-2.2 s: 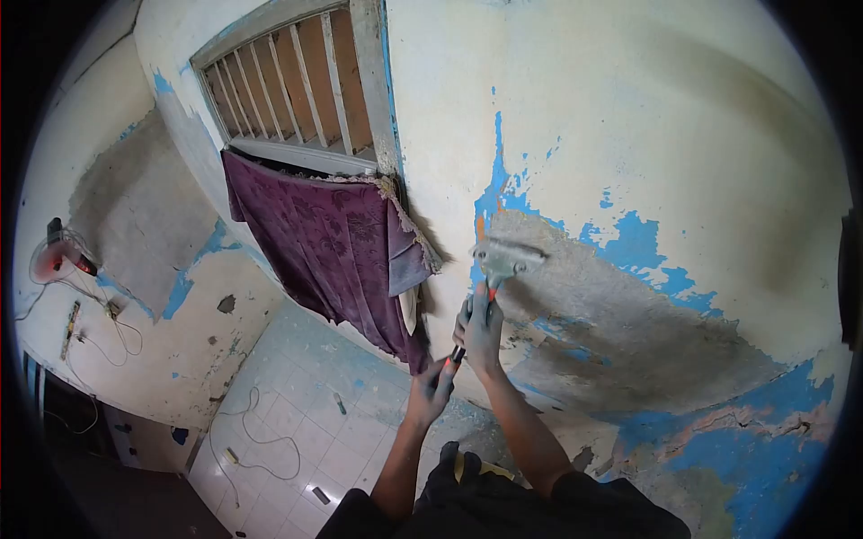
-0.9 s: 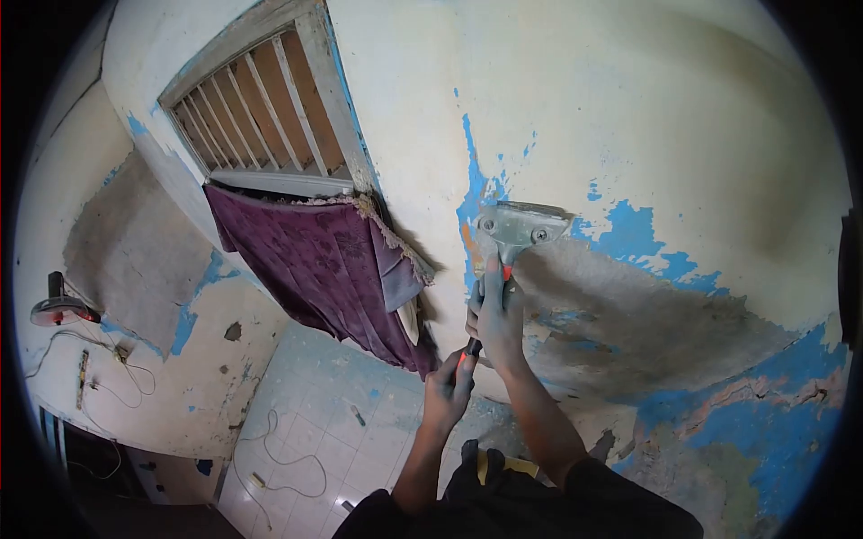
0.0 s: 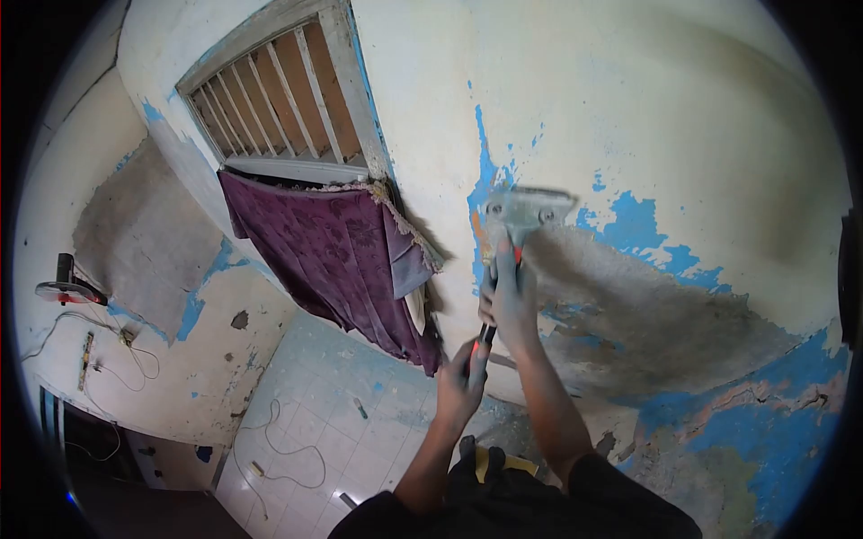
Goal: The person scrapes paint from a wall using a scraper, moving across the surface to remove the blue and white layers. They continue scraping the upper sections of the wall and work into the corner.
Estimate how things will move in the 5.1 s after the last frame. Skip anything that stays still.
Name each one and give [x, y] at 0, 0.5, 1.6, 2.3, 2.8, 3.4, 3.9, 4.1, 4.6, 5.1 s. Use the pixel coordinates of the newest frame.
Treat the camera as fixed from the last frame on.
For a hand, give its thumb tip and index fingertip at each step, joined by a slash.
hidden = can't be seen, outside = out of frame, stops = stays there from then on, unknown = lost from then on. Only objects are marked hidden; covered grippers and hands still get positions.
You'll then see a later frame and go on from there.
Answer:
metal scraper with black and orange handle: [506, 264] [509, 245] [544, 273] [553, 325] [583, 336] [647, 303] [663, 298] [660, 300] [693, 303] [708, 301]
left hand: [482, 349]/[485, 348] [479, 341]/[481, 332] [499, 371]/[495, 345] [519, 402]/[512, 381] [554, 414]/[542, 392] [603, 397]/[594, 371] [609, 398]/[603, 369] [606, 403]/[598, 375] [633, 396]/[634, 365] [640, 398]/[641, 365]
right hand: [503, 243]/[497, 282] [511, 224]/[499, 262] [552, 254]/[540, 292] [562, 304]/[554, 335] [594, 323]/[584, 352] [666, 295]/[654, 330] [681, 288]/[663, 322] [675, 295]/[657, 327] [706, 293]/[688, 325] [728, 287]/[703, 322]

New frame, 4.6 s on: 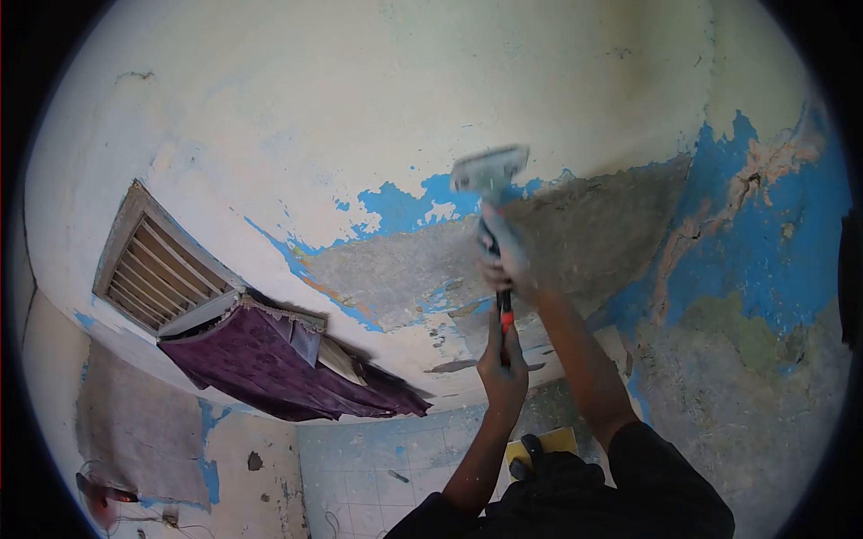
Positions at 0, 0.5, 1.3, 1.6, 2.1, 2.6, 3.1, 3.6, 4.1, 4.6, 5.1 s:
metal scraper with black and orange handle: [494, 222] [494, 212] [525, 283] [531, 261] [523, 247] [499, 281] [492, 275] [492, 289] [481, 285] [471, 268] [465, 262]
left hand: [508, 331]/[489, 306] [507, 329]/[488, 303] [545, 361]/[529, 346] [554, 353]/[532, 336] [547, 337]/[526, 320] [529, 363]/[512, 350] [519, 359]/[500, 345] [519, 367]/[501, 353] [510, 364]/[494, 349] [499, 354]/[481, 337] [491, 353]/[473, 334]
right hand: [486, 208]/[493, 245] [490, 190]/[495, 233] [521, 272]/[530, 301] [529, 250]/[533, 281] [528, 235]/[524, 266] [498, 273]/[500, 296] [489, 266]/[492, 294] [487, 273]/[492, 302] [476, 277]/[482, 305] [464, 251]/[473, 285] [460, 246]/[465, 279]

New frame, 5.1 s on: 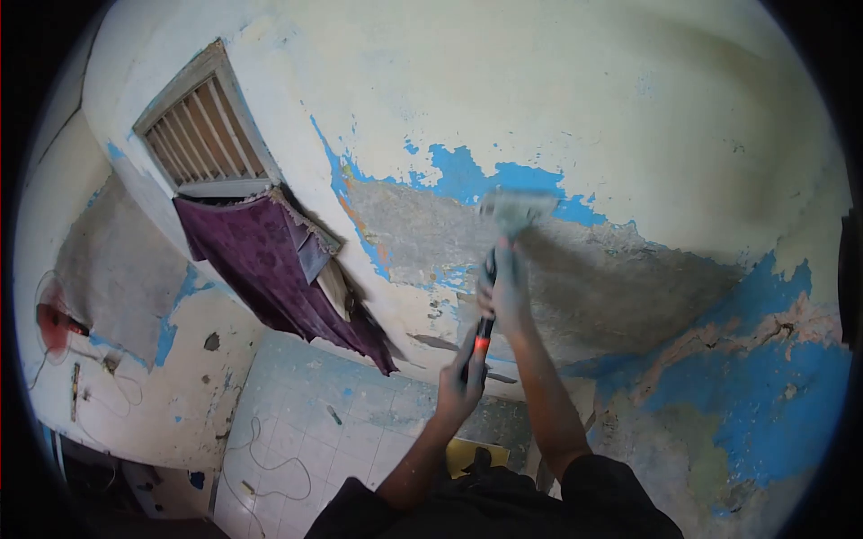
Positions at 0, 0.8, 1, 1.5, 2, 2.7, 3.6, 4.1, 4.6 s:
metal scraper with black and orange handle: [500, 257] [483, 279] [483, 269] [474, 267] [470, 269] [477, 301] [463, 279] [461, 267] [457, 272]
left hand: [481, 353]/[474, 326] [457, 367]/[453, 339] [454, 361]/[450, 333] [450, 351]/[445, 323] [446, 353]/[439, 324] [455, 374]/[458, 354] [431, 355]/[448, 349] [425, 347]/[441, 352] [422, 347]/[440, 353]
right hand: [505, 241]/[494, 273] [491, 259]/[473, 286] [486, 253]/[469, 282] [480, 238]/[466, 270] [478, 241]/[463, 275] [485, 275]/[471, 299] [465, 254]/[454, 280] [463, 241]/[454, 273] [459, 244]/[452, 274]

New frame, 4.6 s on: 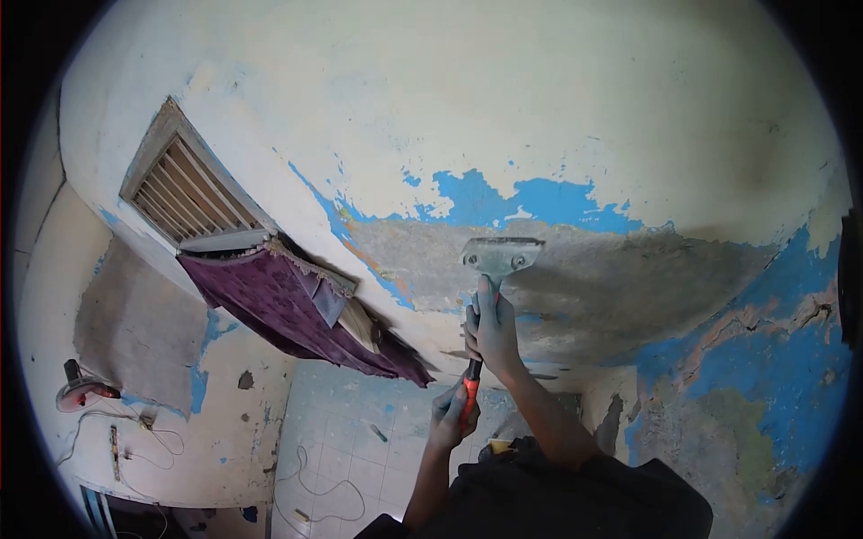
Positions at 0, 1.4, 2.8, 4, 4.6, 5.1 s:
metal scraper with black and orange handle: [485, 303] [475, 300] [418, 295] [387, 286] [374, 288] [368, 287]
left hand: [460, 385]/[479, 386] [446, 389]/[462, 398] [400, 381]/[419, 400] [373, 370]/[396, 392] [365, 369]/[385, 391] [363, 364]/[380, 389]
right hand: [484, 277]/[481, 309] [469, 276]/[466, 312] [406, 271]/[407, 306] [371, 261]/[377, 295] [358, 269]/[365, 298] [352, 259]/[360, 293]

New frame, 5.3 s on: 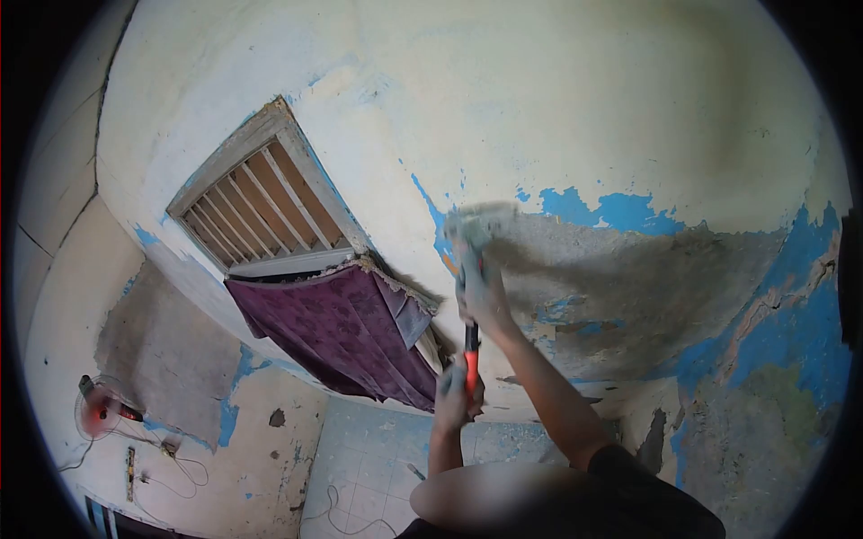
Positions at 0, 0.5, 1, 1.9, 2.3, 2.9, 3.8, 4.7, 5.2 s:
metal scraper with black and orange handle: [475, 278] [487, 293] [501, 269] [512, 304] [501, 286] [490, 285] [478, 284] [498, 302] [500, 279]
left hand: [457, 360]/[473, 386] [472, 371]/[488, 397] [481, 353]/[499, 383] [497, 385]/[503, 369] [487, 369]/[503, 365] [477, 367]/[492, 359] [472, 373]/[487, 360] [484, 379]/[501, 392] [471, 358]/[480, 346]
right hand: [464, 247]/[465, 279] [478, 266]/[477, 298] [495, 240]/[494, 278] [512, 273]/[506, 302] [497, 257]/[495, 287] [481, 261]/[479, 286] [463, 257]/[459, 274] [486, 271]/[486, 297] [505, 242]/[496, 274]

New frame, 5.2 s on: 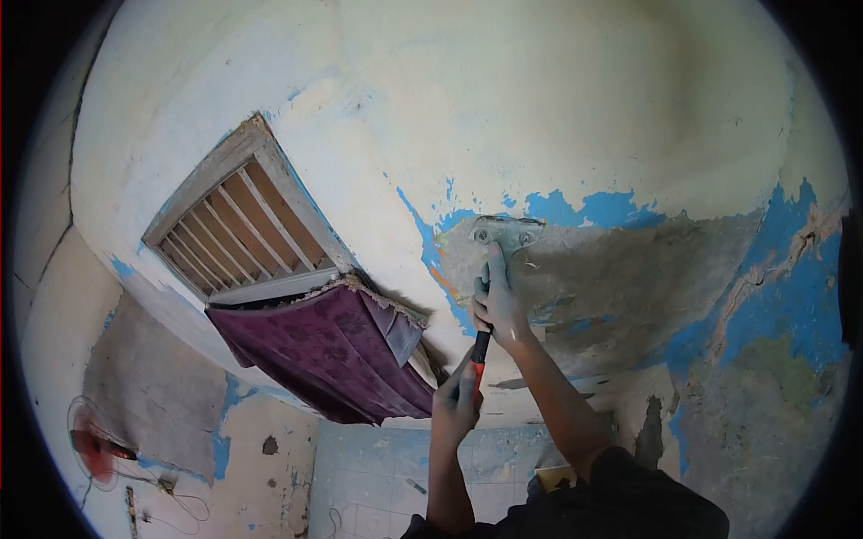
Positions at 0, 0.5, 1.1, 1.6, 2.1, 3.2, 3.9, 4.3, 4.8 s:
metal scraper with black and orange handle: [492, 287] [500, 310] [534, 291] [570, 293] [587, 293] [651, 258] [631, 287] [632, 272] [620, 270]
left hand: [471, 368]/[478, 355] [482, 380]/[486, 370] [511, 368]/[515, 360] [551, 369]/[547, 361] [565, 370]/[563, 366] [638, 336]/[638, 350] [627, 357]/[636, 375] [637, 349]/[645, 362] [624, 351]/[639, 376]
right hand: [495, 249]/[488, 282] [507, 267]/[496, 300] [541, 257]/[528, 291] [577, 262]/[567, 293] [597, 265]/[587, 298] [656, 227]/[654, 260] [634, 262]/[627, 280] [631, 250]/[627, 269] [619, 250]/[612, 265]

